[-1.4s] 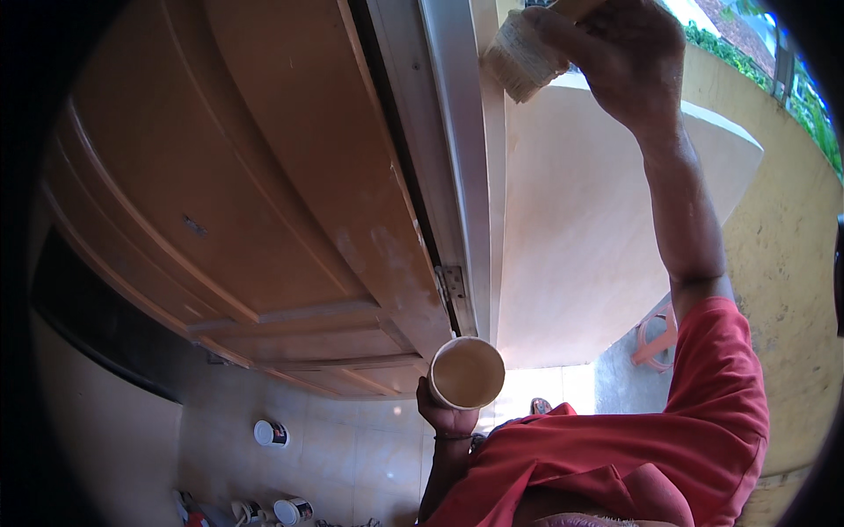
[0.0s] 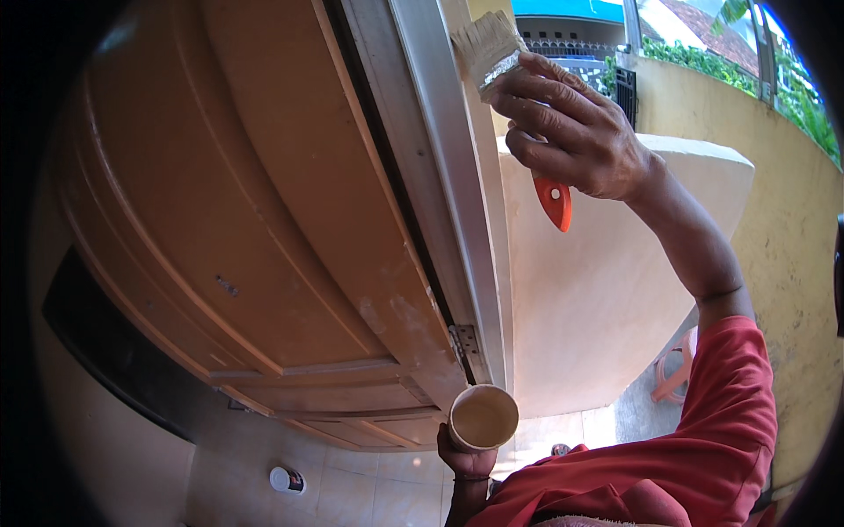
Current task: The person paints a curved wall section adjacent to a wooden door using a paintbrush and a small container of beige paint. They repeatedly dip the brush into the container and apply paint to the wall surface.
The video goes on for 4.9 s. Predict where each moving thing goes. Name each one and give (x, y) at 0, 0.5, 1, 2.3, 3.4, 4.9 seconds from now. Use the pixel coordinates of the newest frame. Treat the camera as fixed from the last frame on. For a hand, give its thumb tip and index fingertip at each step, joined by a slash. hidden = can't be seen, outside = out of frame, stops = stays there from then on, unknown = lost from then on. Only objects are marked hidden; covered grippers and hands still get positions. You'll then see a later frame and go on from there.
paintbrush with orange-tipped handle: (517, 105) (561, 136) (531, 118) (560, 141) outside outside
right hand: (514, 150)/(523, 138) (548, 173)/(554, 153) (529, 144)/(528, 132) (543, 156)/(544, 136) outside outside

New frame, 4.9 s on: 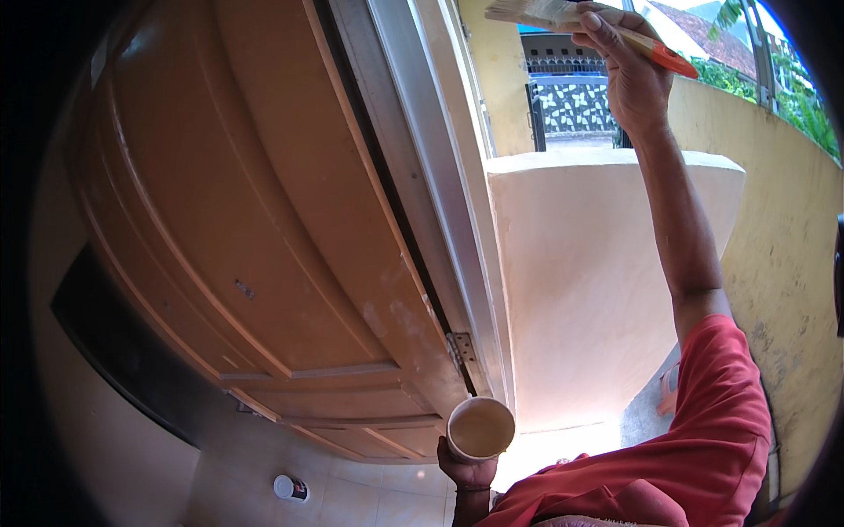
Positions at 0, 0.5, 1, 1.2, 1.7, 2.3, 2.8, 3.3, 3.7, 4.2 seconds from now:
paintbrush with orange-tipped handle: (587, 20) (542, 5) outside outside outside (497, 19) (481, 13) (499, 53) (455, 12) hidden
right hand: (588, 22)/(591, 11) outside outside outside outside outside outside (489, 36)/(496, 18) outside outside

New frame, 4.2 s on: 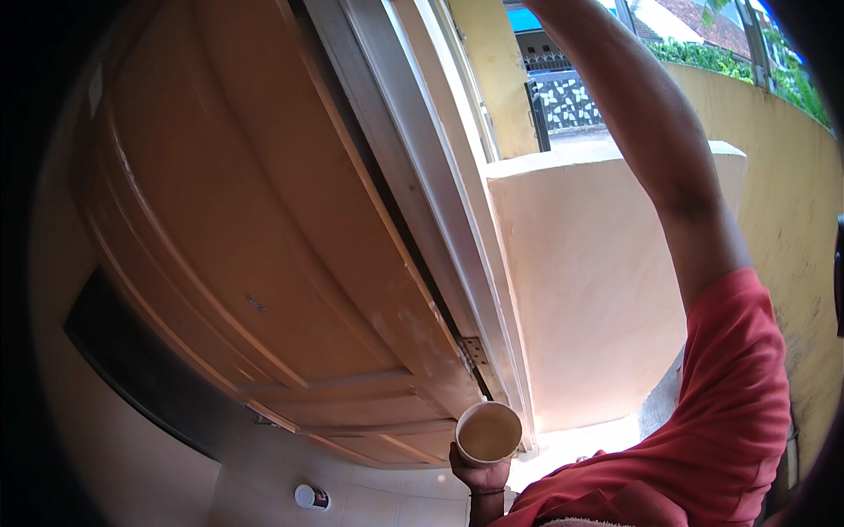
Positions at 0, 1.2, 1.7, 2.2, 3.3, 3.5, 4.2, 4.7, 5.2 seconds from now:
paintbrush with orange-tipped handle: hidden (587, 389) (575, 369) (576, 368) (569, 280) (566, 303) (542, 332) (547, 285) (546, 339)
small white paint container: hidden (484, 457) (507, 454) (521, 457) (478, 457) (475, 461) (465, 453) (461, 455) (452, 452)
left hand: (449, 445)/(473, 419) (476, 447)/(485, 421) (500, 438)/(507, 411) (511, 444)/(516, 416) (456, 438)/(483, 414) (455, 437)/(477, 419) (445, 433)/(474, 410) (444, 430)/(474, 411) (436, 429)/(463, 410)
right hand: outside (596, 374)/(590, 381) (578, 363)/(579, 362) (579, 358)/(575, 362) (571, 299)/(572, 279) (563, 312)/(565, 299) (537, 343)/(537, 334) (535, 301)/(538, 287) (540, 341)/(538, 333)

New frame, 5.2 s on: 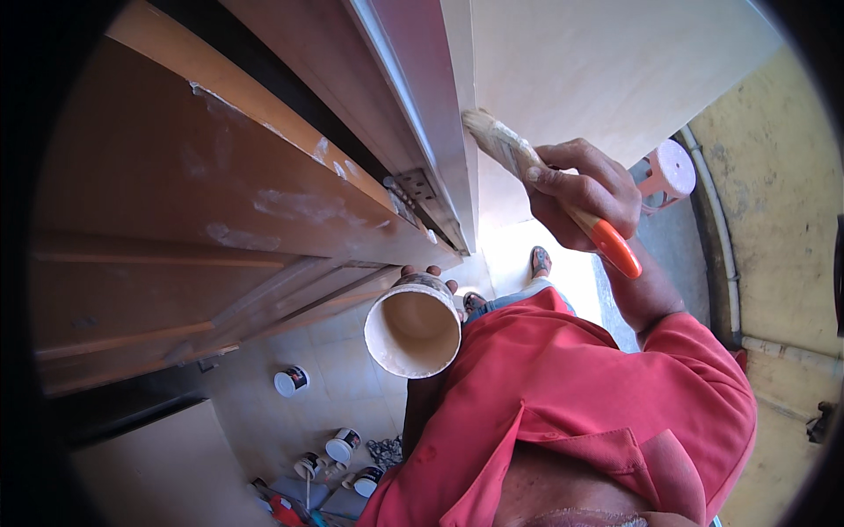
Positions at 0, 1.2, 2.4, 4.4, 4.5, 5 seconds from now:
paintbrush with orange-tipped handle: (541, 175) (525, 91) outside (743, 37) outside (754, 41)
small white paint container: (414, 327) (418, 323) (427, 311) (419, 312) (421, 306) (422, 301)
left hand: (384, 303)/(407, 266) (390, 302)/(411, 261) (404, 289)/(432, 254) (400, 293)/(426, 256) (403, 288)/(429, 252) (408, 279)/(434, 246)
right hand: (524, 175)/(532, 169) (514, 87)/(529, 87) outside outside outside (728, 7)/(735, 8)

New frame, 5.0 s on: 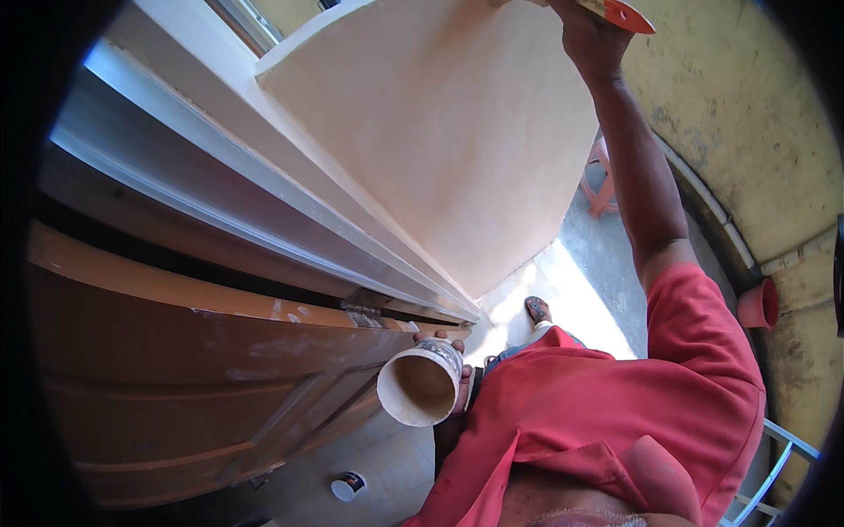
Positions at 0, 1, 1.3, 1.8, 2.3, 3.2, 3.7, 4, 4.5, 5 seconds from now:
paintbrush with orange-tipped handle: (587, 4) outside (588, 0) outside (571, 13) (648, 7) outside outside (630, 2) (676, 22)
small white paint container: (421, 382) (464, 345) (492, 338) (507, 334) (510, 334) (518, 307) (527, 287) (514, 295) (501, 307) (498, 299)
left hand: (403, 367)/(415, 334) (450, 332)/(460, 297) (476, 326)/(485, 290) (492, 320)/(501, 285) (495, 319)/(505, 281) (506, 291)/(514, 260) (514, 269)/(527, 240) (503, 280)/(515, 250) (490, 294)/(500, 262) (489, 283)/(499, 253)
right hand: outside outside outside outside (562, 27)/(568, 16) outside outside outside outside outside

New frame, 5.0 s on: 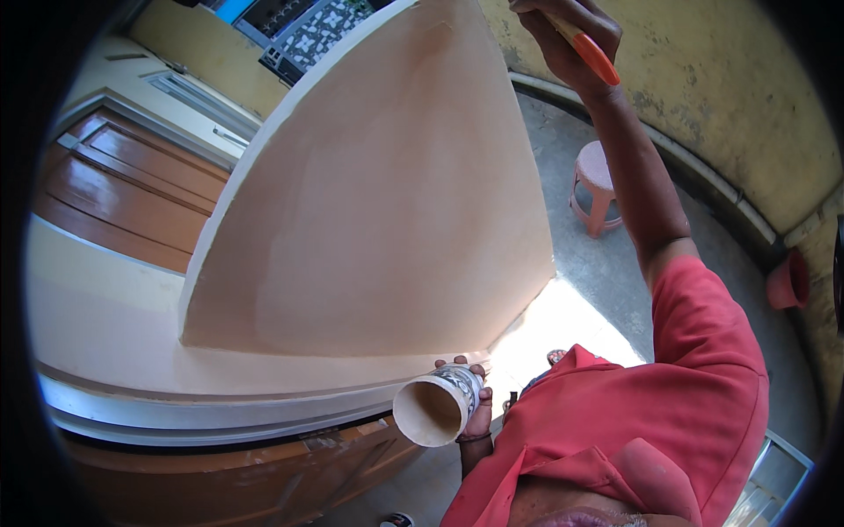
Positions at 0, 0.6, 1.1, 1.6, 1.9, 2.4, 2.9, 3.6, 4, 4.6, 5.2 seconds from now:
paintbrush with orange-tipped handle: (564, 26) (501, 48) (497, 39) outside (496, 2) outside (583, 72) outside outside outside outside
small white paint container: (437, 406) (434, 395) (438, 397) (446, 390) (438, 404) (437, 402) (438, 407) (441, 409) (439, 409) (434, 417) (441, 410)
left hand: (429, 391)/(435, 363) (426, 382)/(434, 354) (429, 381)/(438, 352) (441, 372)/(450, 345) (431, 391)/(435, 361) (430, 389)/(435, 359) (430, 396)/(437, 367) (433, 398)/(439, 367) (431, 395)/(436, 366) (427, 407)/(432, 378) (431, 399)/(438, 369)
right hand: (519, 6)/(517, 1) (485, 62)/(485, 50) (487, 45)/(483, 46) outside outside outside (573, 61)/(577, 63) outside outside outside outside

